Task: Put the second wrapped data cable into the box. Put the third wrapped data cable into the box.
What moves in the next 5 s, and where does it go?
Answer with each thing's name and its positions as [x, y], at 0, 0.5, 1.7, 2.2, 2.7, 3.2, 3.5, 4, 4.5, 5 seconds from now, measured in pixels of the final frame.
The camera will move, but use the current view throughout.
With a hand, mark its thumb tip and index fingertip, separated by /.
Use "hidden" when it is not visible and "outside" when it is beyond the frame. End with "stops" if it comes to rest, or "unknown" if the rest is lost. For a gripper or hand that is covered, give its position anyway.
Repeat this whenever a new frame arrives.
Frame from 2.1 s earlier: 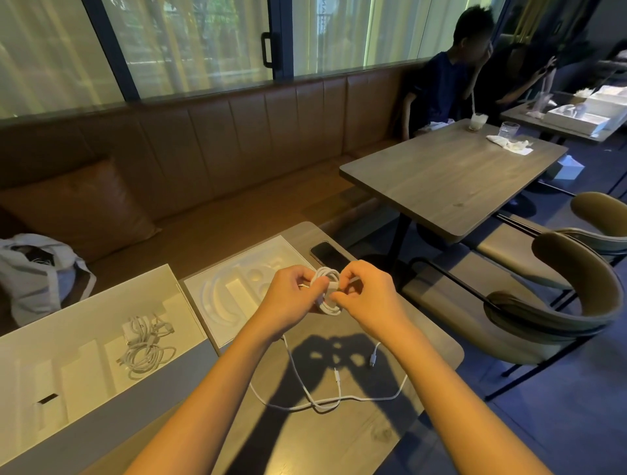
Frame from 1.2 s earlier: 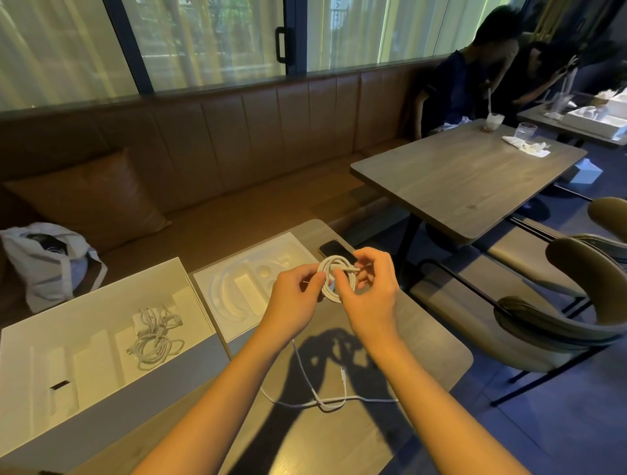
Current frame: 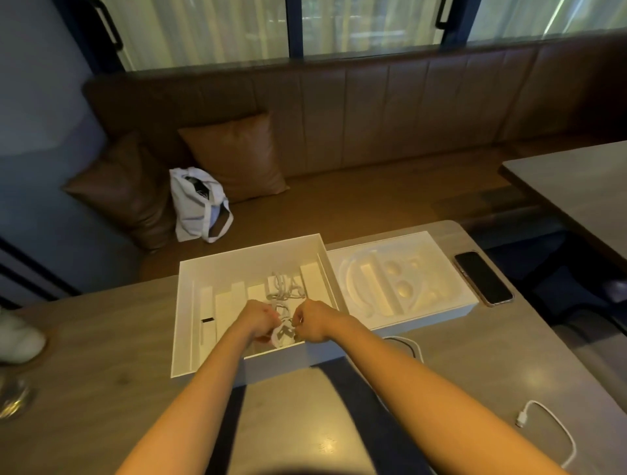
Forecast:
white data cable: [409, 346] [409, 346] [409, 346] [459, 447] [461, 468] [517, 431] [527, 456] [530, 361] [512, 329] [533, 358]
left hand: [275, 327]/[279, 324] [274, 315]/[278, 313] [454, 425]/[449, 420] [474, 422]/[465, 421] [504, 420]/[497, 399] [592, 364]/[616, 365] [531, 295]/[530, 285] [558, 361]/[579, 380] [537, 290]/[555, 301] [564, 356]/[591, 388]
right hand: [301, 329]/[306, 333] [303, 319]/[306, 327] [470, 437]/[489, 449] [531, 437]/[537, 418] [553, 459]/[543, 456] [565, 384]/[558, 364] [538, 382]/[513, 362] [582, 337]/[567, 333] [535, 359]/[516, 364] [569, 342]/[558, 340]

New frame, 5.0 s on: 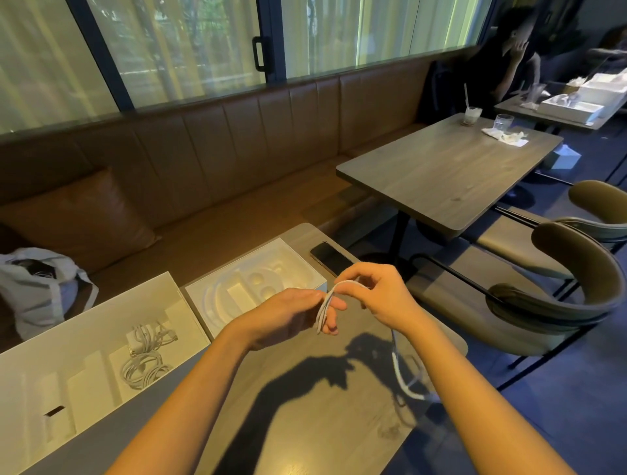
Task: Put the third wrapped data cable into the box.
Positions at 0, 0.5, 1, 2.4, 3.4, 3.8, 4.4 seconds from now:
white data cable: [327, 306] [300, 287] [319, 317] [296, 264] [322, 302] [317, 295] [310, 299]
left hand: [329, 295]/[347, 310] [292, 253]/[307, 257] [325, 298]/[337, 316] [283, 249]/[303, 242] [310, 273]/[320, 296] [306, 270]/[331, 291] [295, 281]/[304, 297]
right hand: [338, 284]/[331, 285] [318, 317]/[310, 319] [330, 294]/[330, 300] [324, 303]/[309, 286] [327, 292]/[317, 292] [325, 292]/[315, 304] [332, 287]/[327, 277]

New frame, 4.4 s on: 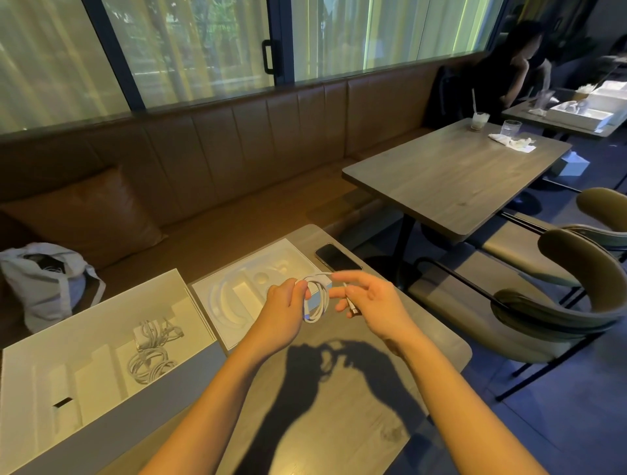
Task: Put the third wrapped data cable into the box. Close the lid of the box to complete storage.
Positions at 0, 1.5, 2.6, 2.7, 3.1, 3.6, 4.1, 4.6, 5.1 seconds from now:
white data cable: [316, 298] [315, 286] [176, 321] [147, 333] [145, 384] [157, 392] [162, 380] stops
left hand: [303, 280]/[311, 296] [302, 270]/[324, 277] [156, 320]/[172, 319] [129, 332]/[140, 333] [130, 387]/[124, 393] [145, 406]/[133, 404] [135, 350]/[130, 351] [261, 299]/[257, 285] [255, 325]/[258, 321]
right hand: [339, 287]/[334, 277] [325, 286]/[308, 274] [180, 313]/[183, 310] [154, 322]/[159, 321] [151, 372]/[161, 367] [161, 384]/[171, 374] [153, 345]/[158, 351] [274, 293]/[270, 286] [307, 300]/[294, 298]

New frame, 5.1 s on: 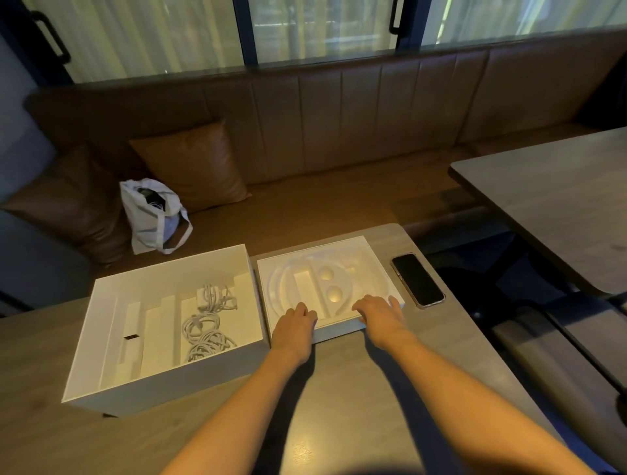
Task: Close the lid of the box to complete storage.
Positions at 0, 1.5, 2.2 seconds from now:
white box lid with molded insert: [328, 286] [155, 295] [171, 305]
left hand: [306, 327]/[310, 322] [47, 266]/[56, 283] [85, 305]/[93, 312]
right hand: [368, 317]/[355, 309] [235, 251]/[241, 234] [239, 270]/[242, 271]

